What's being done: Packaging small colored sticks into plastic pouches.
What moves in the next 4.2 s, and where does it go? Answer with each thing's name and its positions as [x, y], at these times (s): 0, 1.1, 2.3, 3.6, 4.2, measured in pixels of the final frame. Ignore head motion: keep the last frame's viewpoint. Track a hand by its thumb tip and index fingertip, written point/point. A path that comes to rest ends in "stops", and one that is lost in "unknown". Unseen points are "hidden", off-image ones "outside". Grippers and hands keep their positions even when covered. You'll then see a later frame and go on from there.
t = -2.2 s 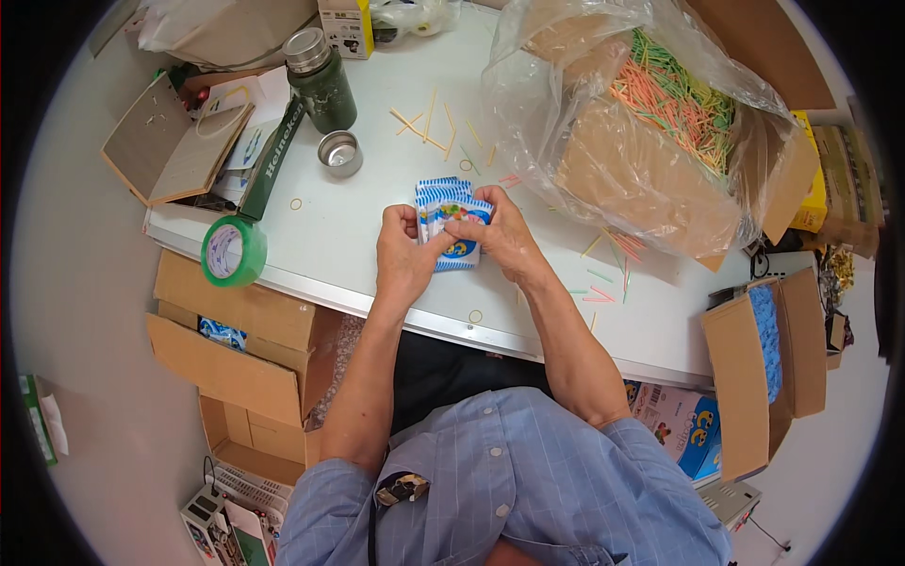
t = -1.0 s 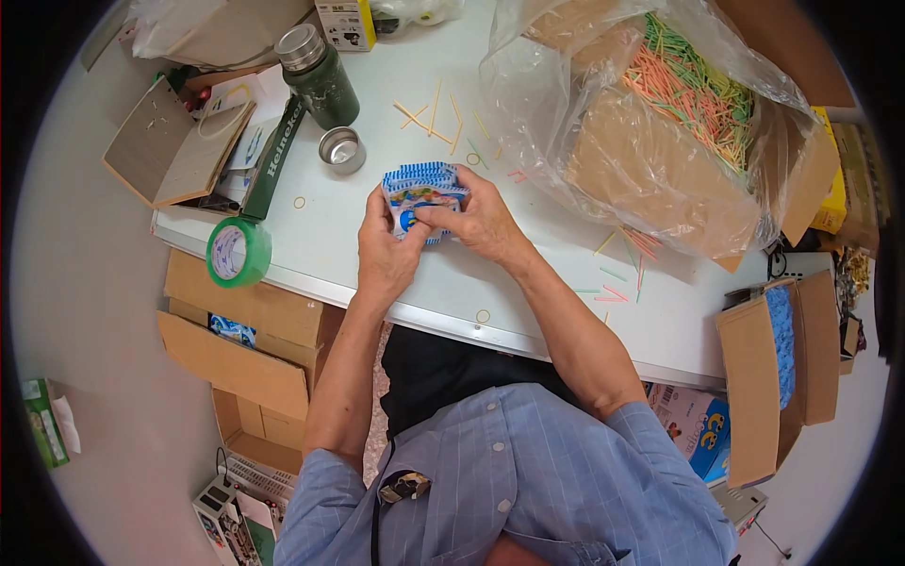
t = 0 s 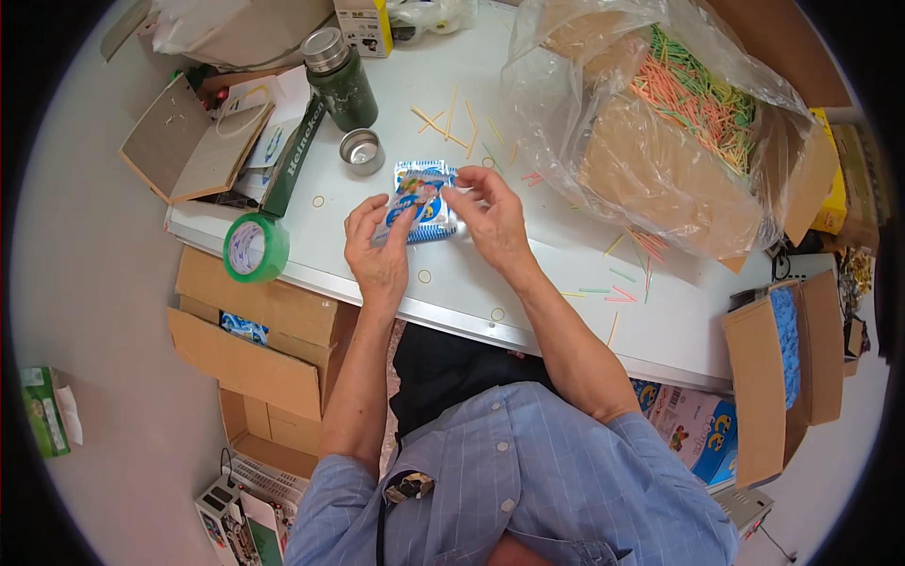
stack of blue and white pouches: [423, 202] [442, 200] stops
blue and white pouch: [420, 197] [542, 272] [533, 264] [603, 220] [508, 236]
left hand: [410, 215]/[399, 212] [551, 269]/[552, 269] [546, 261]/[543, 258] [605, 213]/[601, 205] [515, 229]/[515, 231]
right hand: [449, 192]/[457, 181] [754, 141]/[751, 131] [740, 129]/[747, 131] [612, 237]/[599, 214] [589, 244]/[584, 236]

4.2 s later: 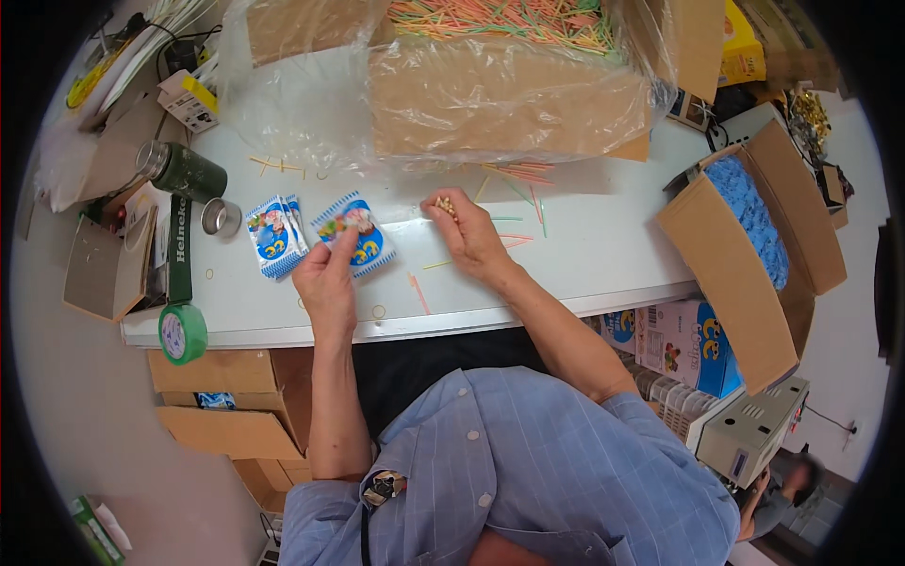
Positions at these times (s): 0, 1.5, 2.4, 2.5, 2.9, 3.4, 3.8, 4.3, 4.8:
blue and white pouch: [353, 236] [426, 290] [446, 269] [480, 250] [598, 235] stops
blue and white pouch: hidden hidden hidden hidden hidden [267, 237] [263, 238] [244, 235] [214, 232]
bunch of colored sticks: [447, 208] [443, 238] hidden hidden hidden hidden hidden hidden hidden
left hand: [348, 230]/[355, 229] [426, 284]/[432, 280] [446, 273]/[441, 254] [441, 269]/[424, 246] [303, 240]/[277, 244] [258, 233]/[250, 246] [250, 237]/[250, 249] [234, 243]/[232, 242] [202, 244]/[210, 246]
right hand: [440, 205]/[436, 199] [440, 224]/[422, 221] [451, 260]/[444, 245] [485, 244]/[479, 230] [599, 218]/[608, 198] [583, 55]/[585, 48] [502, 6]/outside [473, 12]/[479, 0] outside

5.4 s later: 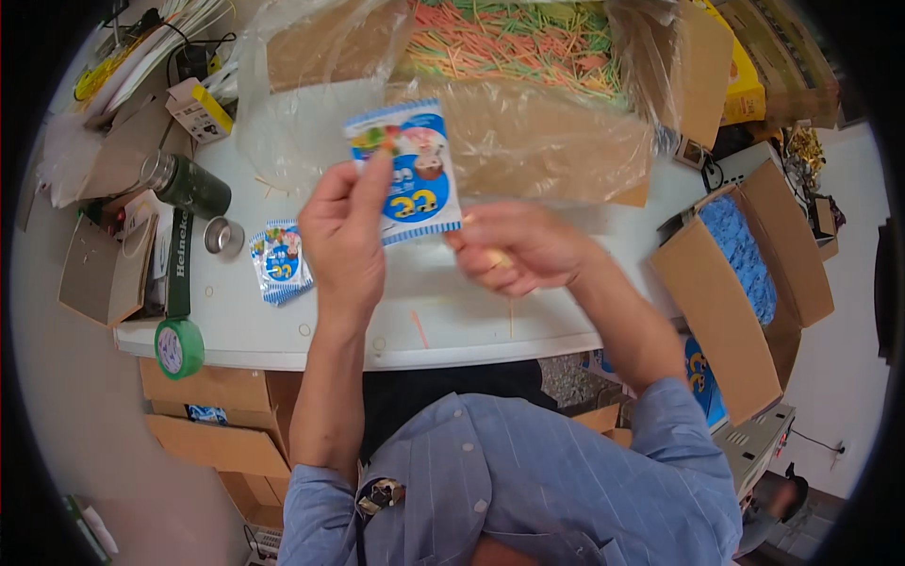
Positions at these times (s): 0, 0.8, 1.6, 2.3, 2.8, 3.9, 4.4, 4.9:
blue and white pouch: [404, 171] [347, 251] [447, 260] [397, 289] [417, 308] [435, 314] [434, 305] [440, 296]
bunch of colored sticks: [478, 250] [448, 231] [456, 232] [462, 233] [454, 236] [450, 262] hidden hidden
left hand: [368, 170]/[382, 171] [329, 241]/[341, 237] [433, 258]/[431, 260] [386, 280]/[390, 274] [409, 298]/[418, 297] [428, 302]/[435, 297] [429, 298]/[434, 292] [420, 294]/[421, 280]
right hand: [464, 219]/[458, 241] [435, 228]/[431, 238] [426, 266]/[419, 247] [460, 217]/[457, 213] [461, 218]/[453, 210] [450, 252]/[440, 227] [445, 254]/[428, 250] [446, 285]/[439, 269]

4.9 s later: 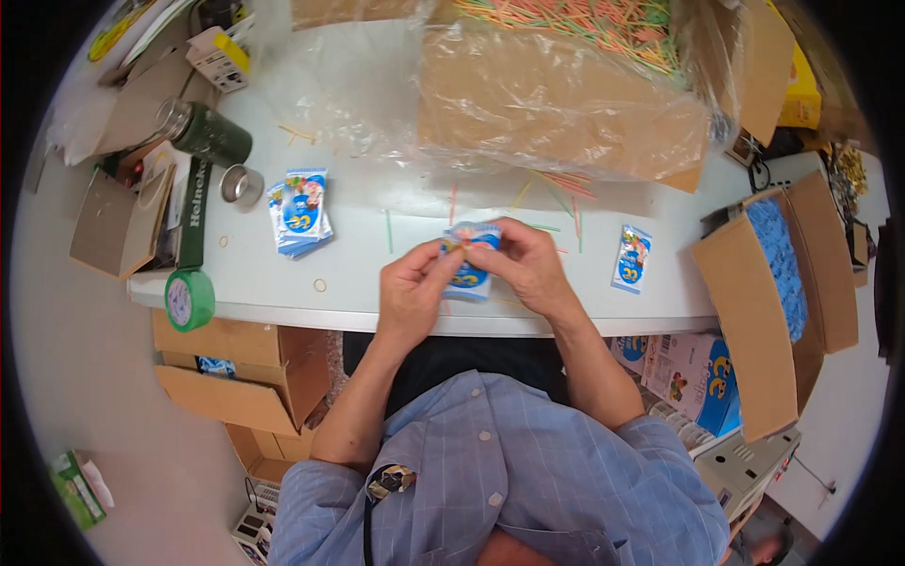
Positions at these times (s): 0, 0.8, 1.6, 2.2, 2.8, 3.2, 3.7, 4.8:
blue and white pouch: [470, 260] [630, 254] stops
blue and white pouch: hidden [308, 207] [286, 207] [256, 198] [411, 130] [526, 224] [372, 215] [446, 272]
blue and white pouch: hidden hidden hidden [279, 196] [451, 163] [541, 243] [396, 229] [390, 214]
bunch of colored sticks: hidden hidden hidden hidden [550, 153] [516, 187] [492, 212] [522, 214]
left hand: [449, 257]/[451, 242] [303, 199]/[288, 204] [268, 208]/[269, 209] [238, 211]/[244, 210] [344, 127]/[386, 103] [505, 198]/[506, 213] [356, 207]/[374, 197] [446, 278]/[451, 283]
right hand: [478, 250]/[472, 231] [677, 201]/[686, 194] [583, 8]/[592, 8] outside [567, 156]/[555, 185] [483, 251]/[469, 274] [486, 220]/[483, 212] [532, 200]/[517, 195]

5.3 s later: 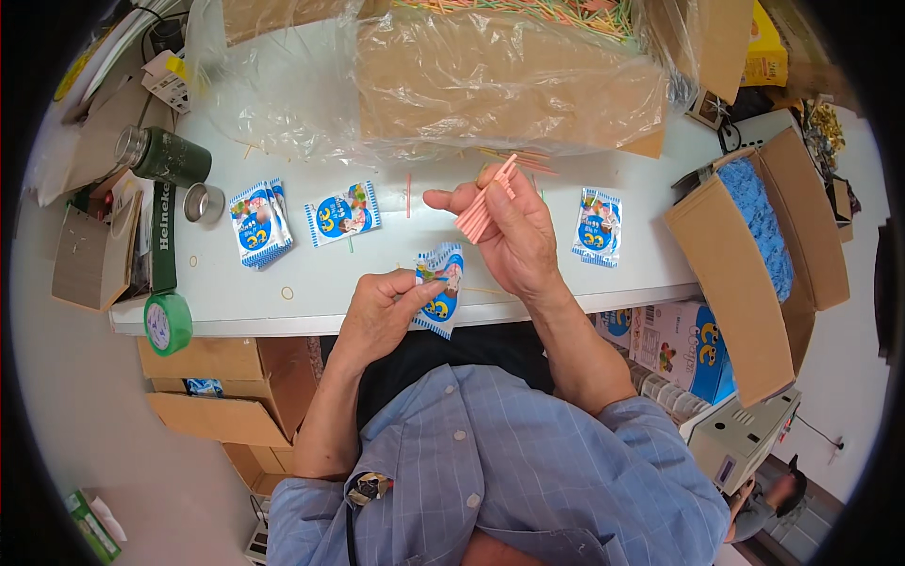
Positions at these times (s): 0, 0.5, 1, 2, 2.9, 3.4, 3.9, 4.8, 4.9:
blue and white pouch: [438, 289] [451, 295] [446, 288] [487, 247] [601, 225] stops
blue and white pouch: [344, 214] [344, 214] [344, 214] [344, 214] [363, 217] [393, 222] [396, 245] stops
bunch of colored sticks: [486, 200] [477, 208] [463, 228] hidden hidden hidden hidden hidden hidden
left hand: [440, 287]/[446, 289] [453, 296]/[461, 292] [442, 287]/[449, 282] [433, 268]/[423, 251] [342, 222]/[337, 218] [390, 242]/[386, 218] [374, 242]/[386, 224] [393, 248]/[405, 244] [392, 248]/[405, 245]
right hand: [498, 187]/[479, 179] [487, 198]/[470, 198] [466, 221]/[448, 233] [495, 239]/[489, 222] [520, 227]/[530, 184] [418, 222]/[412, 224] [427, 238]/[416, 229] [433, 207]/[423, 191] [426, 216]/[417, 199]

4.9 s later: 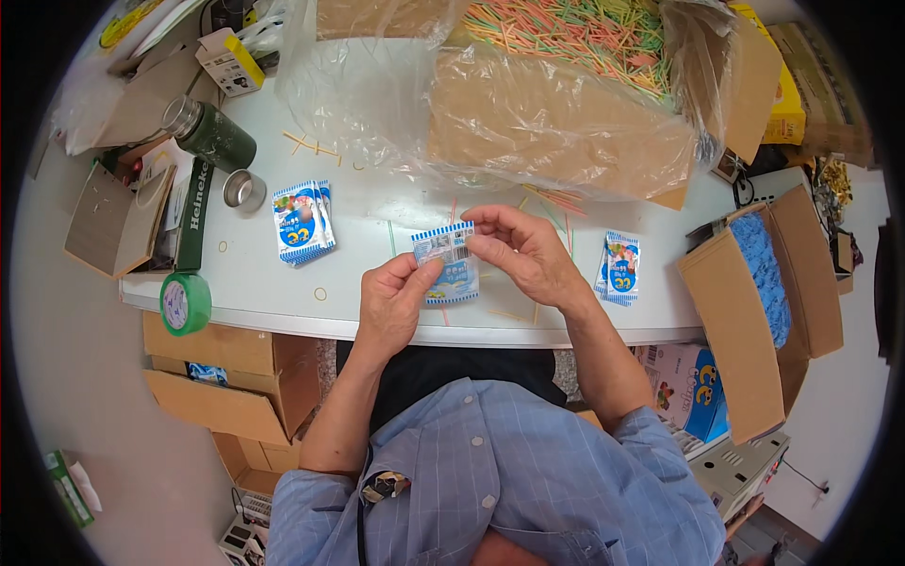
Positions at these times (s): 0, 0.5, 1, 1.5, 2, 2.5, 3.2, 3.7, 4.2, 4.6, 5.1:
blue and white pouch: [445, 263] [450, 267] [435, 258] [428, 265] [419, 243] [395, 210] [470, 246] [380, 219] [399, 234] [400, 231] [434, 266]
bunch of colored sticks: hidden hidden hidden hidden [526, 15] [592, 17] [477, 307] [489, 200] [484, 214] [486, 216] [511, 217]
left hand: [436, 265]/[446, 263] [437, 268]/[448, 263] [432, 269]/[433, 259] [422, 268]/[423, 262] [417, 259]/[418, 253] [395, 226]/[394, 211] [467, 246]/[470, 239] [376, 230]/[378, 218] [398, 243]/[400, 231] [398, 242]/[397, 229] [425, 268]/[430, 259]
right hand: [475, 239]/[465, 222] [469, 249]/[457, 241] [511, 213]/[506, 203] [524, 42]/[526, 32] [534, 27]/[534, 17] outside/[574, 16] [450, 281]/[449, 293] [481, 205]/[480, 210] [471, 220]/[473, 212] [474, 219]/[472, 213] [522, 191]/[514, 185]

